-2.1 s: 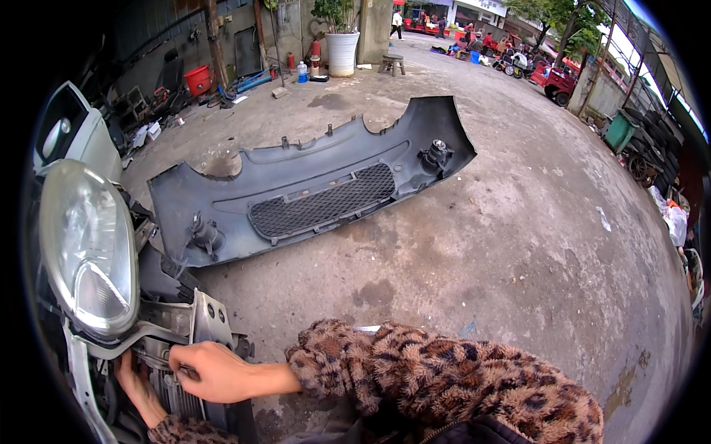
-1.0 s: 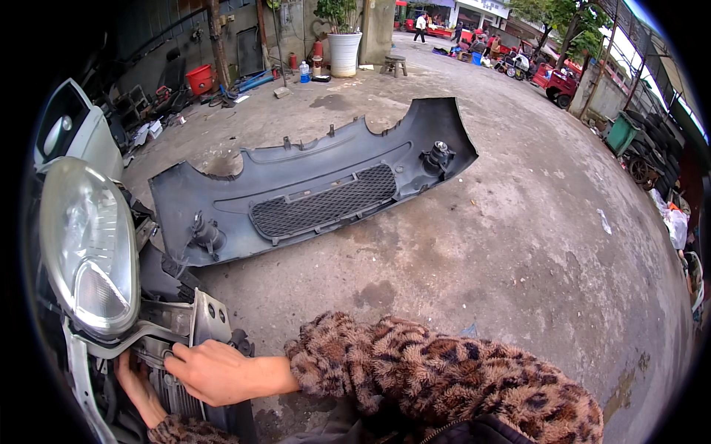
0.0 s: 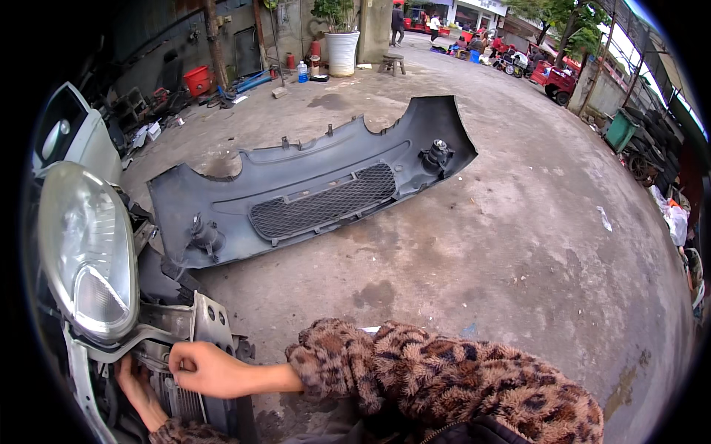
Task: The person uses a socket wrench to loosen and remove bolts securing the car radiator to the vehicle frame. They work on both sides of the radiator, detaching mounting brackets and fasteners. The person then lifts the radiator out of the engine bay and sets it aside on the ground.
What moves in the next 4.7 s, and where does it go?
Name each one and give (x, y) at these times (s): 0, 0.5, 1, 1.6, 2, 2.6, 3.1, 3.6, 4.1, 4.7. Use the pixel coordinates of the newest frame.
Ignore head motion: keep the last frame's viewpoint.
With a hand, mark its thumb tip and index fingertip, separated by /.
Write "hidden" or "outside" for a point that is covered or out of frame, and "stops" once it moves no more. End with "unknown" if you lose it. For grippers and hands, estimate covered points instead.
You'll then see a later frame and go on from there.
socket wrench with extension bar: (178, 371) (202, 366) (178, 369) (222, 355) (215, 350) (173, 370) (183, 366) (174, 362) (182, 372) (184, 385)
right hand: (181, 378)/(177, 368) (177, 361)/(177, 355) (182, 375)/(175, 361) (187, 385)/(183, 373) (191, 388)/(187, 377) (187, 380)/(183, 370) (184, 373)/(179, 367) (183, 375)/(179, 361) (185, 380)/(178, 368) (187, 391)/(178, 376)

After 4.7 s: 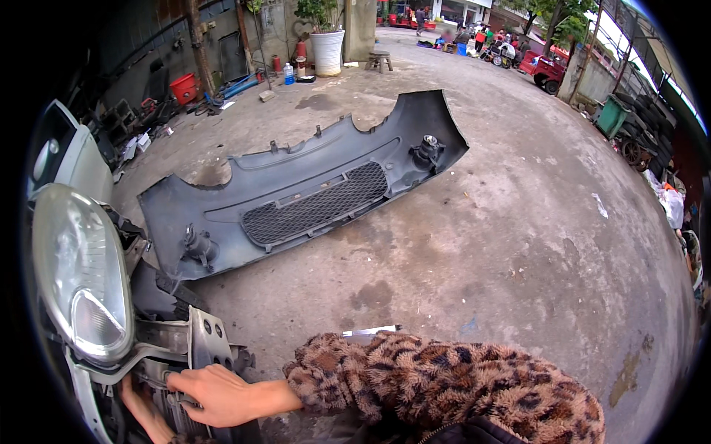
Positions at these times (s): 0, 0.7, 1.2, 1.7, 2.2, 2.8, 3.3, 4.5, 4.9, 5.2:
socket wrench with extension bar: (187, 400) (181, 383) (226, 361) (227, 360) (179, 391) (201, 388) (190, 382) (356, 385) (346, 356) (346, 351)
small metal bolt: hidden hidden hidden hidden hidden hidden hidden (287, 399) (306, 387) (301, 375)
left hand: (122, 373)/(123, 361) (123, 371)/(120, 359) (123, 371)/(121, 359) (124, 369)/(121, 359) (122, 370)/(119, 369) (135, 380)/(121, 366) (131, 378)/(119, 369) (287, 398)/(284, 396) (302, 386)/(302, 385) (299, 377)/(298, 376)
right hand: (189, 405)/(180, 391) (186, 388)/(186, 381) (201, 398)/(181, 372) (204, 400)/(182, 376) (199, 407)/(185, 389) (192, 396)/(195, 393) (190, 393)/(190, 382) (370, 387)/(368, 379) (354, 357)/(357, 356) (356, 351)/(360, 351)

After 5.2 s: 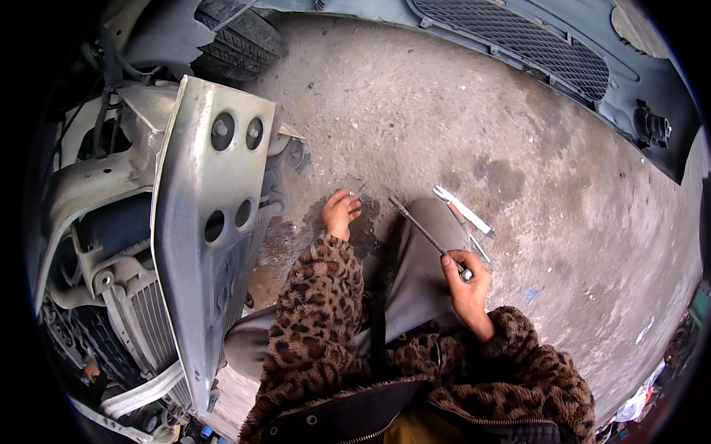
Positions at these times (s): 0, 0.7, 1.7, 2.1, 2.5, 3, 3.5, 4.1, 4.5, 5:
socket wrench with extension bar: (435, 243) (411, 253) (402, 310) (391, 304) (398, 298) (385, 293) (373, 296) (445, 227) (475, 247) (460, 242)
small metal mounting bracket: (88, 246) (88, 246) (88, 246) (88, 246) (88, 246) (96, 225) (79, 281) (287, 234) (349, 222) (363, 176)
left hand: (348, 197)/(347, 192) (310, 262)/(309, 255) (143, 247)/(108, 242) (137, 248)/(106, 246) (87, 244)/(104, 215) (82, 209)/(95, 194) (73, 259)/(88, 245) (333, 245)/(344, 245) (338, 215)/(346, 213) (342, 199)/(345, 205)
right hand: (446, 258)/(449, 257) (427, 267)/(427, 265) (424, 320)/(420, 320) (414, 312)/(410, 313) (419, 310)/(415, 311) (422, 299)/(411, 302) (414, 304)/(404, 306) (473, 236)/(464, 249) (490, 258)/(482, 266) (477, 254)/(470, 262)

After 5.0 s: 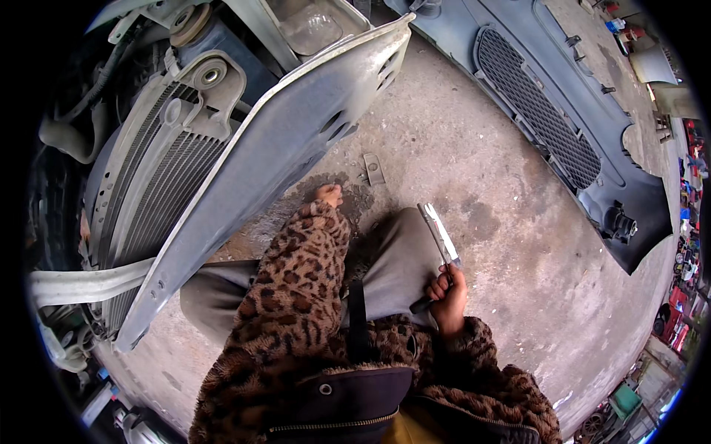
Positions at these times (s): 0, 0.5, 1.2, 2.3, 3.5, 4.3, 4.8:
socket wrench with extension bar: (441, 251) (421, 249) (268, 331) (184, 384) (106, 357) (122, 346) (111, 358)
left hand: (337, 183)/(337, 190) (265, 228)/(268, 215) (147, 279)/(139, 278) (103, 331)/(93, 323) (80, 319)/(69, 295) (130, 351)/(134, 330) (76, 311)/(66, 295)
right hand: (452, 265)/(445, 270) (444, 266)/(432, 273) (300, 330)/(292, 347) (209, 416)/(201, 405) (118, 371)/(112, 357) (125, 365)/(124, 359) (122, 369)/(117, 358)

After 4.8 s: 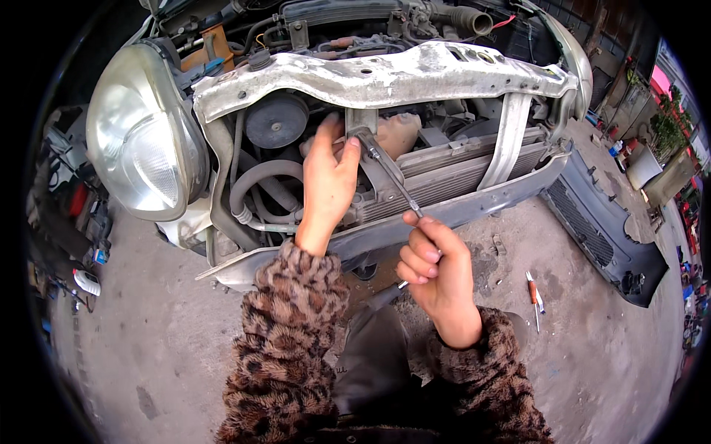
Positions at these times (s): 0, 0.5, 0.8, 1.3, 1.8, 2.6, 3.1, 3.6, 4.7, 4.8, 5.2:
socket wrench with extension bar: (411, 204) (398, 208) (409, 199) (434, 198) (430, 185) (401, 188) (400, 187) (397, 183) (395, 228) (413, 227) (431, 211)
left hand: (346, 140)/(335, 121) (351, 136)/(354, 128) (360, 133)/(364, 127) (367, 123)/(374, 122) (375, 133)/(375, 124) (356, 135)/(359, 126) (357, 137)/(360, 131) (363, 134)/(361, 127) (380, 198)/(398, 184) (379, 193)/(399, 178) (407, 211)/(411, 194)
right hand: (408, 229)/(401, 218) (402, 229)/(408, 202) (430, 219)/(417, 201) (450, 203)/(429, 203) (445, 207)/(437, 199) (429, 218)/(417, 200) (428, 216)/(420, 202) (420, 213)/(415, 201) (470, 218)/(449, 234) (447, 247)/(425, 264) (430, 203)/(426, 203)

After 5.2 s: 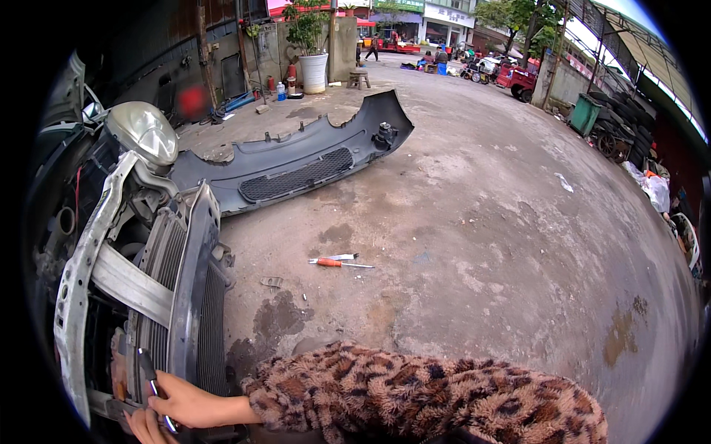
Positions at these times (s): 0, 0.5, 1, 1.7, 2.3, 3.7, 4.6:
socket wrench with extension bar: (160, 404) (167, 425) (161, 427) (152, 430) (171, 439) outside outside
left hand: (156, 424)/(145, 414) (152, 426)/(142, 414) (143, 419)/(134, 404) (142, 427)/(133, 414) (148, 426)/(138, 415) (136, 408)/(130, 402) (140, 418)/(133, 413)
right hand: (151, 406)/(156, 402) (191, 432)/(192, 428) outside outside outside (572, 400)/(567, 428) (600, 379)/(599, 381)

